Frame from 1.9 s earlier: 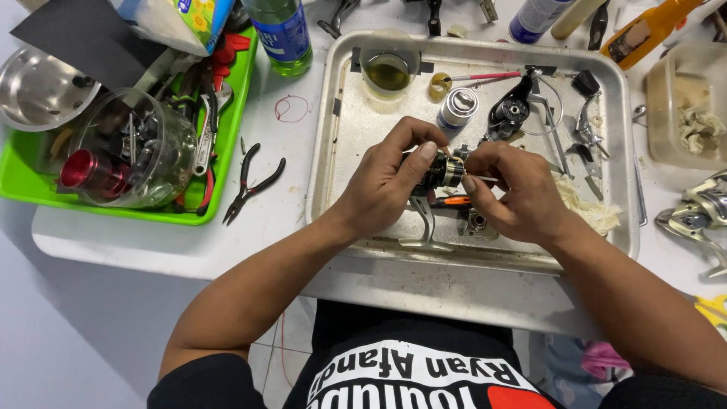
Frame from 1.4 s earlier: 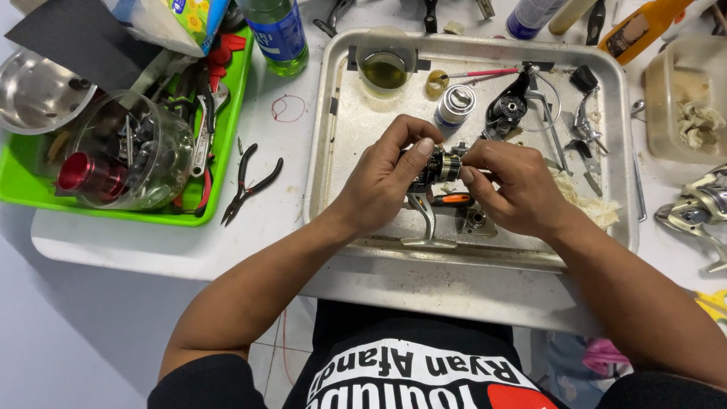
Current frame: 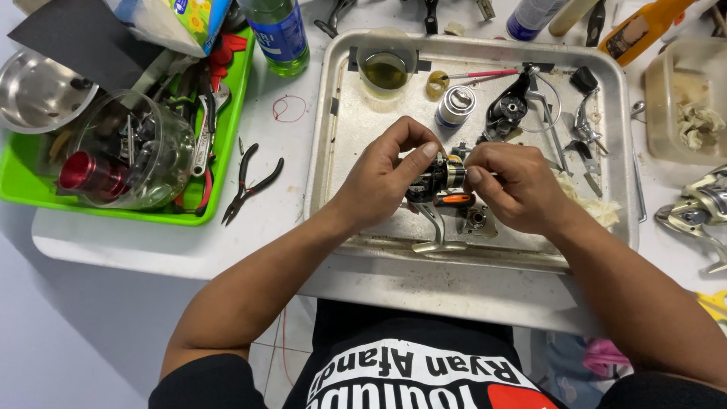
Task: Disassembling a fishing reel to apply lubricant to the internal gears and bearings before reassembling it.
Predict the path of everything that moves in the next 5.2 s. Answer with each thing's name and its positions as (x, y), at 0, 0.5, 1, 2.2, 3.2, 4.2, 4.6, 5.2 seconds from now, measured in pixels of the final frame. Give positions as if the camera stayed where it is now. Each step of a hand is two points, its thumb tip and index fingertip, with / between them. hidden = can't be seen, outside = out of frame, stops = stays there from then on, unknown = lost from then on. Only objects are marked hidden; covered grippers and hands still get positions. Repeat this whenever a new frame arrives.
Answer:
left hand: (427, 143)/(434, 146) (423, 147)/(436, 145) (422, 151)/(438, 144) (441, 188)/(426, 147) (451, 193)/(441, 159) stops
right hand: (469, 165)/(463, 181) (464, 172)/(456, 170) (460, 170)/(452, 185) (468, 177)/(462, 173) (465, 180)/(467, 176) (468, 181)/(459, 176) (468, 179)/(460, 191) (467, 185)/(459, 185)

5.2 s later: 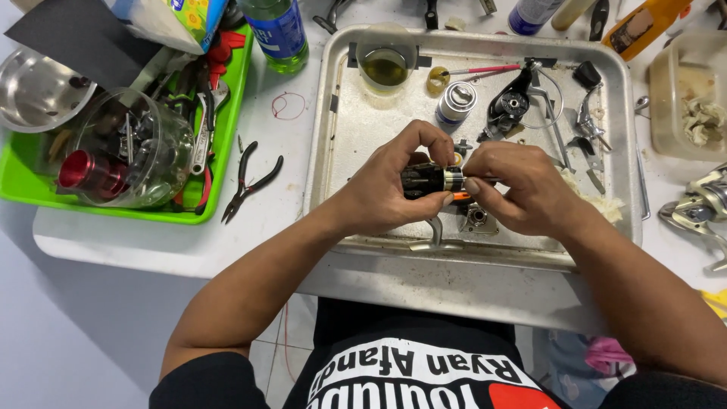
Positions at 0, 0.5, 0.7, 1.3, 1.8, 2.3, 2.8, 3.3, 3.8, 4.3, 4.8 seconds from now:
black and silver fishing reel body: (427, 180) (427, 174) (427, 180) (422, 165) (380, 120) (388, 151) (380, 157) (390, 165) (392, 166) (393, 167) (394, 174)
large yellow-handled screwdriver: hidden hidden hidden hidden (417, 170) (469, 145) (554, 104) (533, 140) (533, 155) (532, 154) (524, 153)
left hand: (449, 194)/(440, 161) (452, 186)/(445, 153) (431, 151)/(444, 144) (445, 189)/(444, 157) (395, 118)/(384, 91) (420, 175)/(411, 140) (419, 184)/(411, 149) (423, 188)/(416, 156) (424, 188)/(413, 160) (423, 188)/(413, 163) (421, 191)/(410, 167)
right hand: (468, 182)/(459, 182) (467, 181)/(459, 172) (466, 180)/(457, 172) (475, 177)/(473, 150) (515, 148)/(500, 137) (450, 171)/(428, 150) (596, 116)/(582, 83) (565, 142)/(557, 123) (557, 180)/(551, 144) (564, 176)/(546, 146) (558, 158)/(545, 137)

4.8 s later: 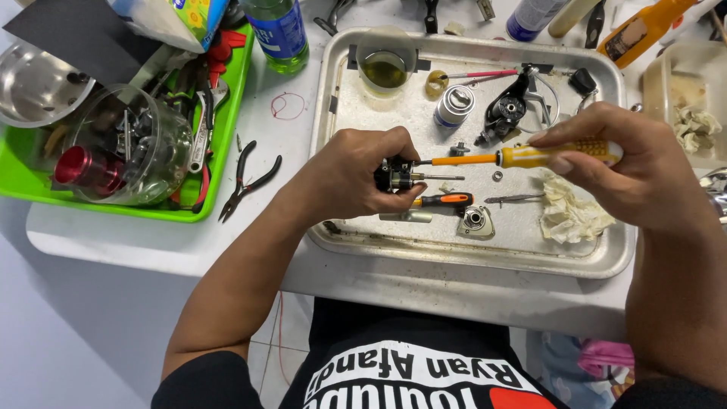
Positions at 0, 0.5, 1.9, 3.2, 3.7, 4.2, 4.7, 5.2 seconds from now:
black and silver fishing reel body: (394, 175) (390, 167) (394, 161) (390, 160) stops
large yellow-handled screwdriver: (523, 156) (524, 144) (533, 141) (525, 150) (512, 153) (518, 150) (520, 158) (520, 147)
left hand: (420, 192)/(409, 168) (421, 189)/(405, 163) (423, 181)/(409, 161) (420, 179)/(408, 161) (414, 174)/(401, 156) (418, 178)/(404, 162) stops
right hand: (555, 162)/(542, 141) (567, 152)/(592, 111) (562, 142)/(576, 112) (559, 151)/(577, 123) (549, 162)/(542, 148) (605, 118)/(532, 122) (556, 153)/(565, 124) (556, 157)/(582, 110)

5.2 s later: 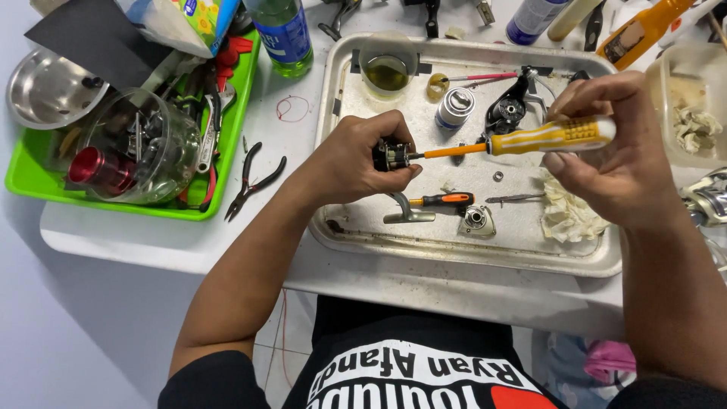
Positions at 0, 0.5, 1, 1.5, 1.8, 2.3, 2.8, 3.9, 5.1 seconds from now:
left hand: (418, 172)/(408, 156) (418, 177)/(408, 158) (414, 186)/(414, 162) (412, 187)/(412, 165) (413, 183)/(411, 162) (412, 180)/(410, 157) stops
right hand: (553, 155)/(578, 109) (548, 145)/(569, 108) (561, 149)/(577, 127) (555, 162)/(571, 131) (560, 128)/(535, 138) (558, 166)/(567, 115) (559, 131)/(562, 103) (569, 111)/(544, 115) (553, 139)/(567, 105)

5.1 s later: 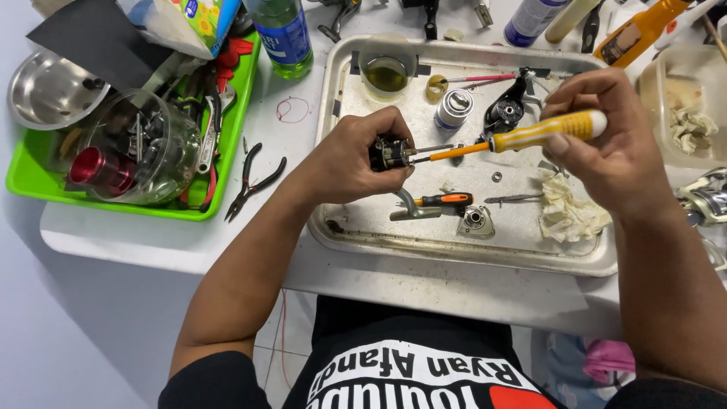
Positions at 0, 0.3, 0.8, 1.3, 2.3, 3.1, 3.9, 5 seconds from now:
large yellow-handled screwdriver: (511, 139) (511, 139) (512, 140) (510, 138) (533, 120) (540, 120) (517, 145) (511, 140)
right hand: (550, 139)/(563, 105) (551, 148)/(562, 114) (574, 120)/(554, 106) (556, 144)/(571, 100) (579, 123)/(592, 91) (589, 115)/(587, 100) (556, 167)/(559, 137) (575, 112)/(542, 113)

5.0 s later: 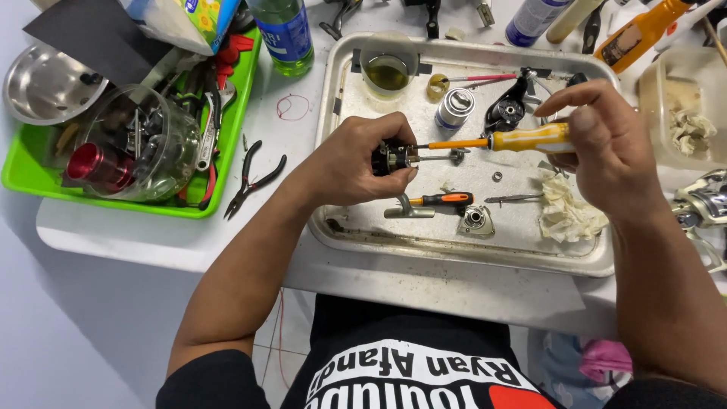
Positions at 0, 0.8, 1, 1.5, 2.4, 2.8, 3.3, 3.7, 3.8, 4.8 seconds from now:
large yellow-handled screwdriver: (513, 140) (516, 138) (517, 137) (520, 136) (532, 135) (521, 145) (517, 149) (520, 145) (520, 146) (515, 151)
right hand: (579, 112)/(545, 114) (600, 105)/(536, 116) (558, 137)/(564, 94) (564, 144)/(578, 98) (573, 131)/(577, 108) (563, 137)/(563, 121) (553, 153)/(563, 134) (562, 148)/(571, 128) (561, 147)/(570, 127) (590, 118)/(541, 120)

